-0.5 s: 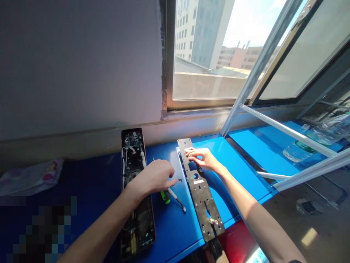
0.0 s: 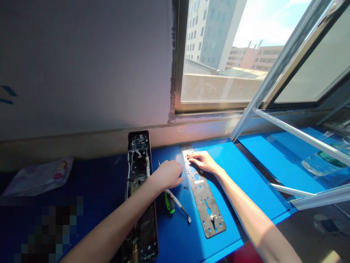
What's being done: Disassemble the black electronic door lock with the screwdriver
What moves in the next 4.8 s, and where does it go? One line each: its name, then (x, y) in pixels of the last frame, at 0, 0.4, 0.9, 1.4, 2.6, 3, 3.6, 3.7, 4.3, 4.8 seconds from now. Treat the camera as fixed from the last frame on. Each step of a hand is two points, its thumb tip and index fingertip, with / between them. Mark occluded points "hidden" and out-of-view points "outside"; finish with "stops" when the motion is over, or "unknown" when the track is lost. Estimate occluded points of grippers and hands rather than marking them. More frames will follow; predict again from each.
black perforated metal back plate: (202, 191) (201, 184) (201, 183) (193, 184) stops
white wrapped connector cable: (174, 199) (174, 199) (174, 199) (174, 199) (179, 168) (172, 174) (165, 180) (166, 180) (199, 186) (196, 168)
left hand: (182, 178)/(181, 176) (181, 176)/(181, 173) (182, 174)/(182, 172) (150, 154)/(156, 150) (132, 165)/(132, 154) (131, 165)/(132, 154) (133, 166)/(131, 153) (133, 166)/(130, 151) (173, 167)/(177, 169) (177, 154)/(183, 153)
right hand: (188, 161)/(186, 155) (187, 156)/(185, 152) (187, 155)/(186, 150) (163, 174)/(157, 161) (142, 153)/(147, 151) (143, 152)/(147, 151) (139, 155)/(144, 152) (140, 154)/(144, 152) (170, 163)/(171, 164) (192, 171)/(191, 168)

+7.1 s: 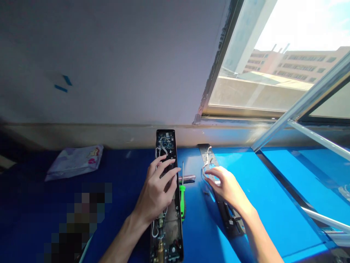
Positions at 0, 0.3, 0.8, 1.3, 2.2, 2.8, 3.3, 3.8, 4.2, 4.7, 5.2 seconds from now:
white wrapped connector cable: (205, 171) (223, 194) stops
square brass plate: (167, 189) (167, 189) (166, 191) (181, 184) (200, 176) (201, 177) stops
small dark lock cam piece: hidden hidden hidden (166, 182) hidden hidden hidden hidden hidden (160, 182) (195, 169)
left hand: (173, 175)/(181, 168) (157, 171)/(157, 155) (156, 170)/(159, 157) (159, 169)/(164, 158) (186, 177)/(192, 177) (184, 180)/(190, 179) (184, 177)/(188, 177) (184, 180)/(189, 180) (177, 171)/(184, 167) (147, 168)/(157, 163) (179, 170)/(187, 167)
right hand: (204, 178)/(202, 175) (185, 181)/(181, 177) (167, 188)/(164, 179) (185, 178)/(183, 171) (198, 172)/(198, 168) (198, 174)/(197, 169) (198, 174)/(198, 171) (198, 175)/(198, 170) (193, 176)/(192, 169) (158, 186)/(157, 184) (191, 170)/(191, 168)

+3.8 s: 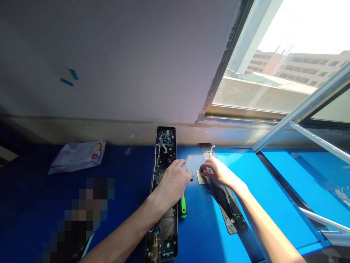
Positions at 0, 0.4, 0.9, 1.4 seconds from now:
small dark lock cam piece: hidden hidden (163, 178) (197, 167)
left hand: (186, 177)/(191, 178) (181, 168)/(187, 164) (151, 165)/(161, 160) (183, 167)/(191, 165)
right hand: (200, 173)/(199, 168) (195, 174)/(194, 167) (161, 183)/(160, 181) (194, 168)/(194, 166)

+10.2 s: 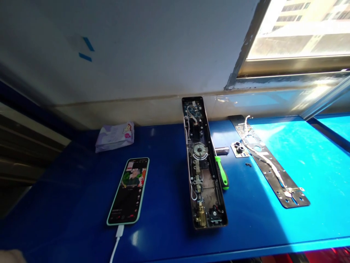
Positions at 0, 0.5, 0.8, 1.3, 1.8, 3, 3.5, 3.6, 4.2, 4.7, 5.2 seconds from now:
green and black screwdriver: (220, 168) (220, 168) (220, 168) (225, 164) (264, 129) (216, 144) (213, 162) (216, 159) (212, 151) (217, 152) (218, 152)

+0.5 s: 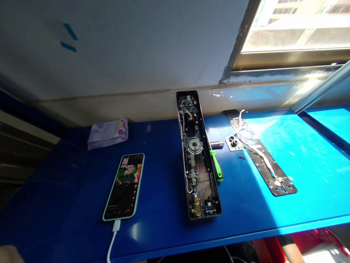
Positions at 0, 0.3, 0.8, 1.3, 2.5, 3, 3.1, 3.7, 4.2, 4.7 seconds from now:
green and black screwdriver: (215, 161) (215, 161) (223, 157) (260, 120) (212, 138) (210, 155) (213, 152) (209, 144) (214, 145) (214, 145)

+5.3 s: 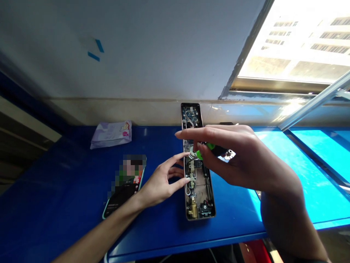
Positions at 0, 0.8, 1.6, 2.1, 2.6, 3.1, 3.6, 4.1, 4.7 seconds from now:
green and black screwdriver: (208, 150) (216, 144) (214, 141) (213, 142) (214, 140) (216, 141) (217, 140) (217, 142) (214, 141)
right hand: (202, 150)/(176, 136) (200, 145)/(194, 137) (197, 147)/(191, 135) (207, 148)/(190, 126) (207, 150)/(193, 124) (200, 149)/(196, 132) (198, 147)/(198, 135) (198, 147)/(198, 138) (204, 145)/(195, 133)

